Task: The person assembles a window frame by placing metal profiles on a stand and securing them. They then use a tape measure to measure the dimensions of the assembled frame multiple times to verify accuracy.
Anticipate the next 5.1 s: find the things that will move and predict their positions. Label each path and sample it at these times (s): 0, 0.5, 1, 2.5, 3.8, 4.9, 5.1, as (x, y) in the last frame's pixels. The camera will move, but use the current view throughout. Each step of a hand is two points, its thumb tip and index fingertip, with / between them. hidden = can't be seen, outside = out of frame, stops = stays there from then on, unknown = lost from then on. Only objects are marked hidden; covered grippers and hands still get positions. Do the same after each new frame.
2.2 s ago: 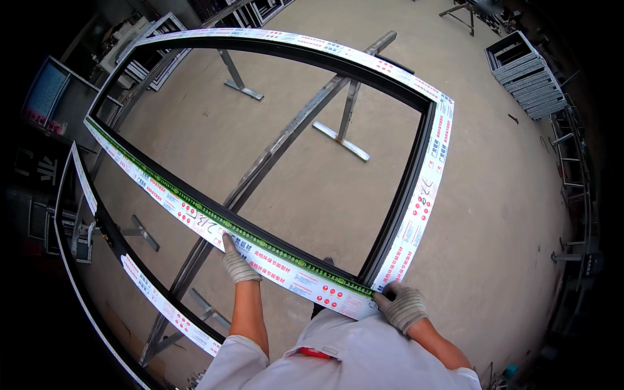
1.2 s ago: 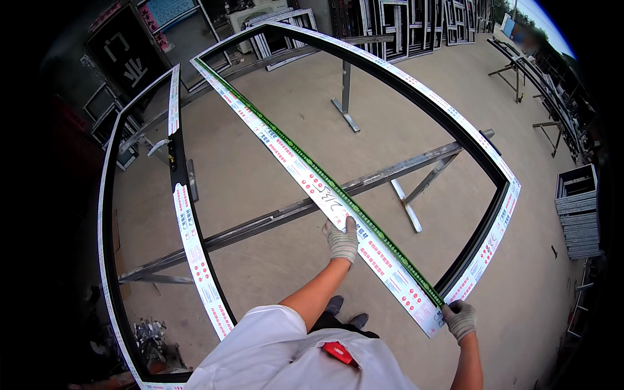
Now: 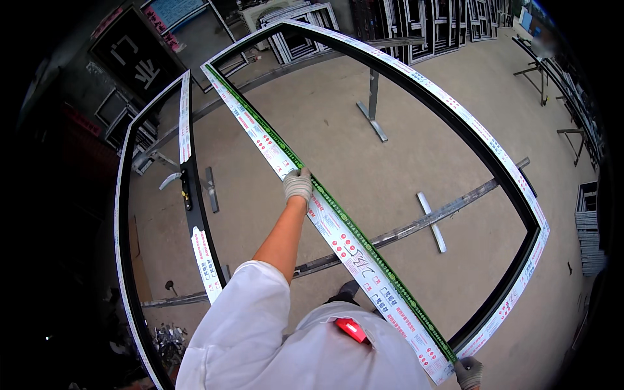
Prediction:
green tape measure: (323, 191) (327, 188) (327, 187) (326, 194) (327, 195) (375, 265) (373, 267)
left hand: (308, 167)/(307, 173) (308, 163)/(313, 171) (310, 163)/(315, 171) (307, 170)/(304, 176) (306, 170)/(301, 177) (290, 150)/(282, 155) (286, 148)/(277, 153)

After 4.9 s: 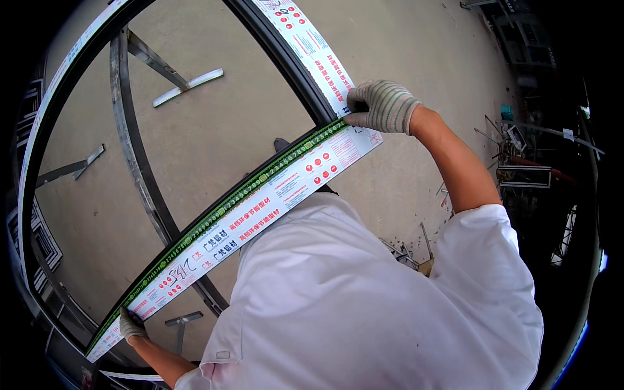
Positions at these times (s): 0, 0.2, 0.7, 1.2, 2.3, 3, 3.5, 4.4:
green tape measure: (190, 237) (192, 238) (196, 239) (198, 238) (198, 240) (197, 242) (155, 274) (152, 284)
right hand: (353, 121)/(359, 111) (348, 120)/(356, 109) (347, 120)/(353, 108) (345, 119)/(349, 104) (346, 120)/(349, 105) (348, 121)/(352, 107) (366, 114)/(369, 104) (372, 108)/(372, 100)

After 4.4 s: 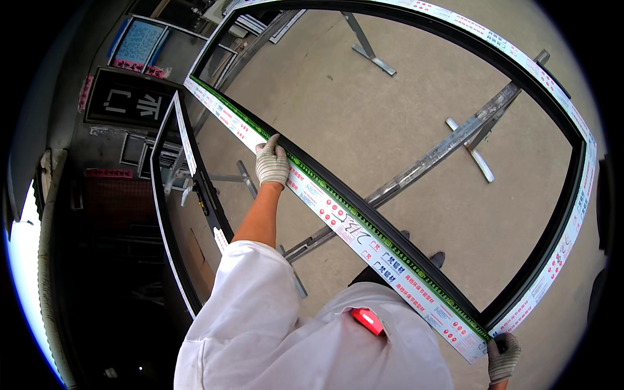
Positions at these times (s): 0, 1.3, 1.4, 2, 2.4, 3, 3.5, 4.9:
green tape measure: (328, 188) (393, 241) (394, 244) (450, 293) (459, 303) (374, 219) (343, 198) (341, 194)
left hand: (278, 148)/(278, 137) (318, 121)/(317, 112) (410, 150)/(409, 145) (495, 313)/(488, 305) (494, 311)/(487, 305) (485, 241)/(478, 234) (288, 164)/(286, 172) (291, 147)/(278, 142)
right hand: (491, 346)/(497, 344) (487, 340)/(493, 341) (484, 342)/(490, 341) (485, 336)/(491, 334) (485, 337)/(492, 332) (486, 342)/(494, 341) stops

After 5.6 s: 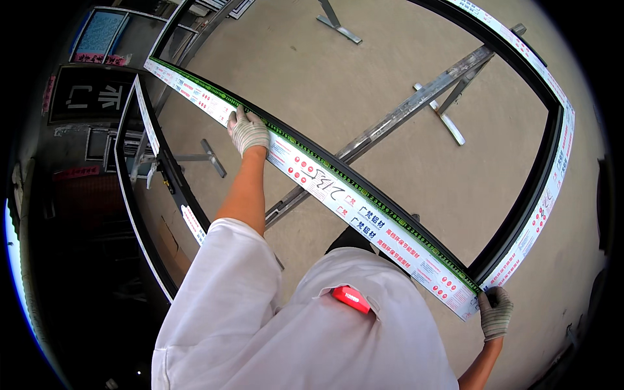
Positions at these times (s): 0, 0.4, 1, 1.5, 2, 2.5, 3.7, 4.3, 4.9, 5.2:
green tape measure: (312, 155) (344, 177) (311, 152) (309, 151) (312, 152) (308, 151) (308, 150) stops

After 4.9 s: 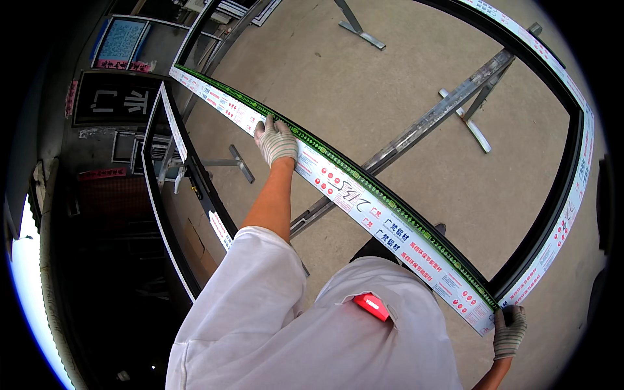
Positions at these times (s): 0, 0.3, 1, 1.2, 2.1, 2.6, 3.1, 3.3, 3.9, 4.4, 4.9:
green tape measure: (333, 158) (335, 157) (331, 163) (329, 163) (331, 163) (333, 162) (332, 163) (333, 162) (352, 178) (364, 198) (357, 192)
left hand: (279, 122)/(270, 117) (279, 122)/(269, 117) (270, 121)/(261, 124) (269, 121)/(264, 127) (264, 120)/(268, 128) (265, 121)/(267, 129) (266, 122)/(260, 127) (267, 121)/(261, 127) (262, 120)/(261, 126) (243, 107)/(240, 119) (238, 107)/(233, 119)

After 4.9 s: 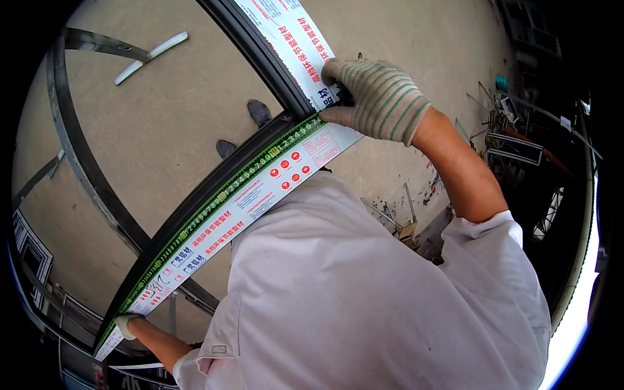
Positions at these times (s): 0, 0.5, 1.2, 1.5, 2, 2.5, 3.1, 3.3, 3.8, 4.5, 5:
green tape measure: (166, 255) (165, 258) (165, 257) (164, 258) (160, 257) (159, 264) (153, 266) (146, 273) (145, 300) (237, 346) (269, 325)
left hand: (116, 321)/(126, 324) (120, 323)/(119, 321) (113, 318)/(124, 326) (115, 319)/(124, 320) (114, 316)/(127, 318) (118, 315)/(126, 310) (119, 317)/(115, 306) (112, 317)/(109, 306) (117, 338)/(112, 326) (268, 334)/(252, 315) (369, 301)/(349, 291)
right hand: (330, 113)/(336, 83) (328, 108)/(337, 86) (329, 113)/(331, 91) (328, 114)/(334, 98) (328, 114)/(340, 103) (328, 120)/(339, 107) (331, 100)/(336, 84) (334, 97)/(339, 83) (337, 106)/(342, 92) (368, 61)/(371, 54) (367, 120)/(371, 113)

